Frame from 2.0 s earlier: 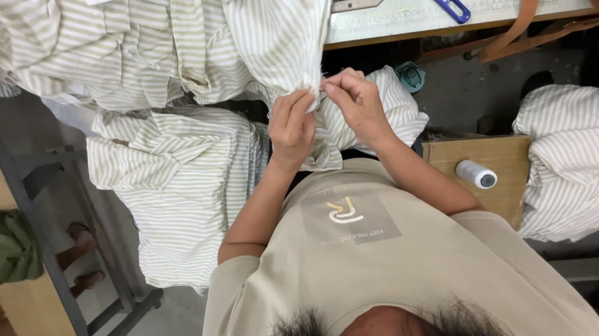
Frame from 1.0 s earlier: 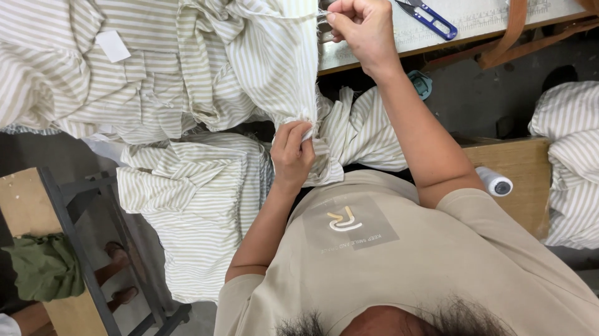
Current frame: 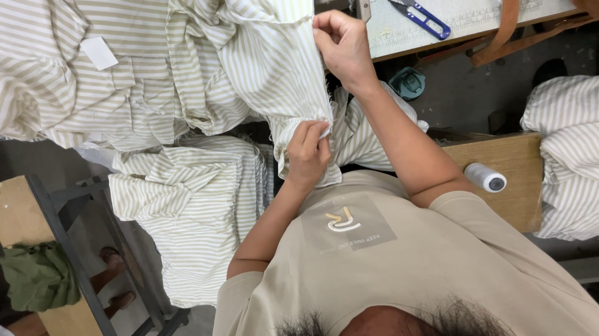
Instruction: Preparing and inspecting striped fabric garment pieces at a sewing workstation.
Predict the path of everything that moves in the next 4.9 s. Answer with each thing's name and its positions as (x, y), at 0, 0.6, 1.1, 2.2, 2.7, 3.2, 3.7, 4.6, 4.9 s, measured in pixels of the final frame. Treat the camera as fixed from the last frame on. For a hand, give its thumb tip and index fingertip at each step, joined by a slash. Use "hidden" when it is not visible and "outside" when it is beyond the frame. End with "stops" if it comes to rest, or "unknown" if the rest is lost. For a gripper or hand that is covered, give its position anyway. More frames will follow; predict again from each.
beige and white striped garment: (292, 86) (290, 84) (288, 87) (296, 92) (298, 87) (298, 85) (280, 44) (281, 61) (287, 61)
left hand: (315, 131)/(327, 125) (313, 130)/(325, 123) (303, 132)/(316, 126) (291, 47)/(292, 48) (281, 31)/(291, 28) (279, 31)/(288, 28) (307, 79)/(319, 76) (303, 105)/(312, 103) (321, 99)/(326, 94)
right hand: (316, 31)/(310, 33) (300, 38)/(309, 52) (325, 20)/(325, 33) (310, 25)/(315, 37) outside/(307, 14) (298, 8)/(300, 16) outside outside (313, 2)/(313, 5)

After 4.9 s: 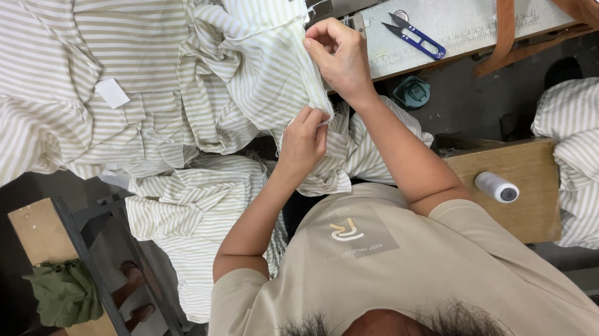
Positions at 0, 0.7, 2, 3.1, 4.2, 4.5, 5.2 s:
beige and white striped garment: (285, 93) (301, 102) (293, 108) (301, 110) (305, 108) (315, 112) (303, 96)
left hand: (321, 126)/(326, 121) (285, 21)/(286, 24) (287, 20)/(280, 27) (280, 35)/(290, 26) (284, 39)/(294, 16) (297, 48)/(301, 17) (281, 22)/(293, 6)
right hand: (306, 40)/(307, 43) (301, 39)/(304, 35) (293, 42)/(296, 52) (305, 15)/(303, 20) (310, 3)/(310, 13) (314, 4)/(313, 10) outside/(313, 2)

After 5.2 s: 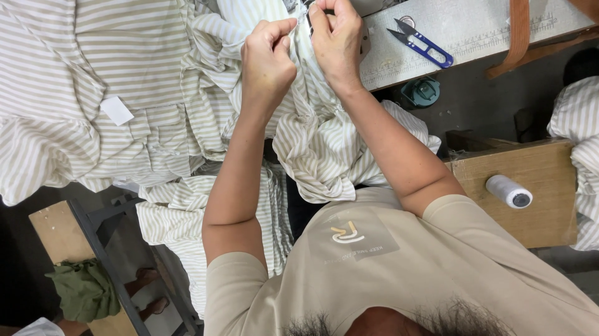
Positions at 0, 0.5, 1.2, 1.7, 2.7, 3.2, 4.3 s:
beige and white striped garment: (307, 112) (313, 118) (319, 119) (319, 124) (313, 122) (311, 123) (302, 118)
left hand: (283, 40)/(295, 22) (288, 48)/(299, 28) (292, 53)/(300, 24) (297, 45)/(298, 23) (303, 40)/(308, 20) (297, 38)/(312, 17) (289, 132)/(279, 118)
right hand: (315, 6)/(316, 17) (315, 6)/(315, 15) (314, 3)/(313, 8) (313, 60)/(312, 62) (320, 66)/(317, 72) (317, 58)/(315, 67) (333, 174)/(328, 161)

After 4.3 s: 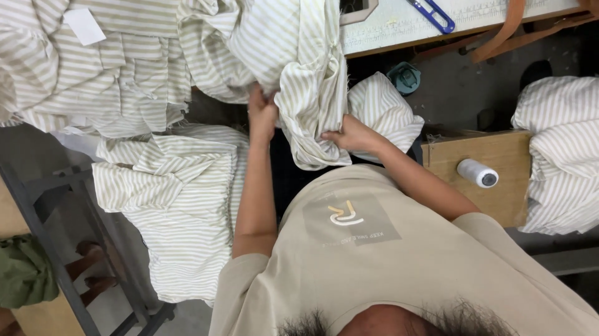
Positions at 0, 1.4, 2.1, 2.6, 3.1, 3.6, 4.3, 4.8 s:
beige and white striped garment: (295, 75) (264, 87) (275, 105) (270, 104) (239, 86) (239, 83) (254, 82) (255, 83)
left hand: (279, 90)/(269, 74) (325, 78)/(305, 77) (275, 58)/(278, 32) (269, 44)/(274, 35) (291, 80)/(279, 66) (288, 57)/(282, 56) (308, 62)/(311, 57) (308, 63)/(313, 55)
right hand: (323, 136)/(318, 123) (312, 153)/(302, 142) (290, 96)/(290, 92) (280, 91)/(283, 84) (282, 86)/(285, 90) (307, 53)/(324, 37) (318, 63)/(320, 61) (324, 61)/(319, 61)

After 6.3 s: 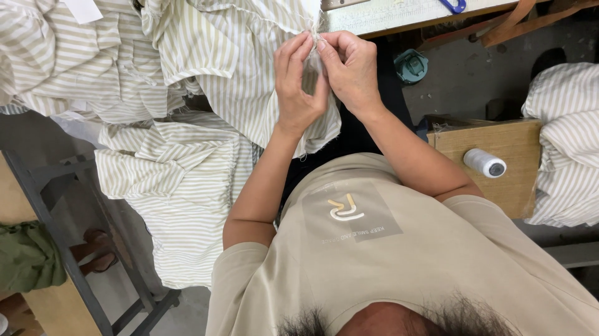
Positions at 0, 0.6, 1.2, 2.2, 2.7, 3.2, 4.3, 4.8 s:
beige and white striped garment: (255, 70) (249, 61) (237, 41) (257, 48) (254, 28) (254, 23) (247, 5) (246, 0)
left hand: (320, 66)/(311, 39) (302, 40)/(307, 35) (278, 53)/(298, 35) (308, 48)/(322, 52) (308, 49)/(321, 58) (310, 26)/(323, 33) outside outside
right hand: (319, 42)/(314, 45) (316, 37)/(313, 45) outside outside outside outside outside outside

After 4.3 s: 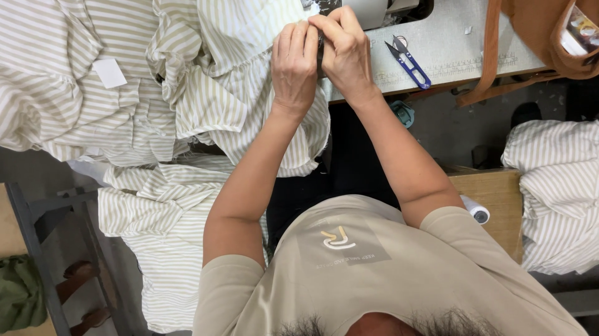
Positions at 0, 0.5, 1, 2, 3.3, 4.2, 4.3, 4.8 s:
beige and white striped garment: (251, 79) (250, 76) (251, 68) (251, 69) (243, 60) stops
left hand: (307, 28)/(312, 25) (304, 26)/(310, 24) (311, 26)/(313, 18) (308, 20)/(310, 8) (304, 23)/(313, 6) (314, 9)/(312, 8) (314, 3)/(311, 9) (311, 8)/(312, 3)
right hand: (327, 28)/(311, 18) (327, 31)/(309, 17) (335, 29)/(314, 9) (338, 25)/(322, 4) (316, 72)/(328, 83) (302, 64)/(317, 75) (303, 68)/(315, 77) (301, 67)/(310, 78)

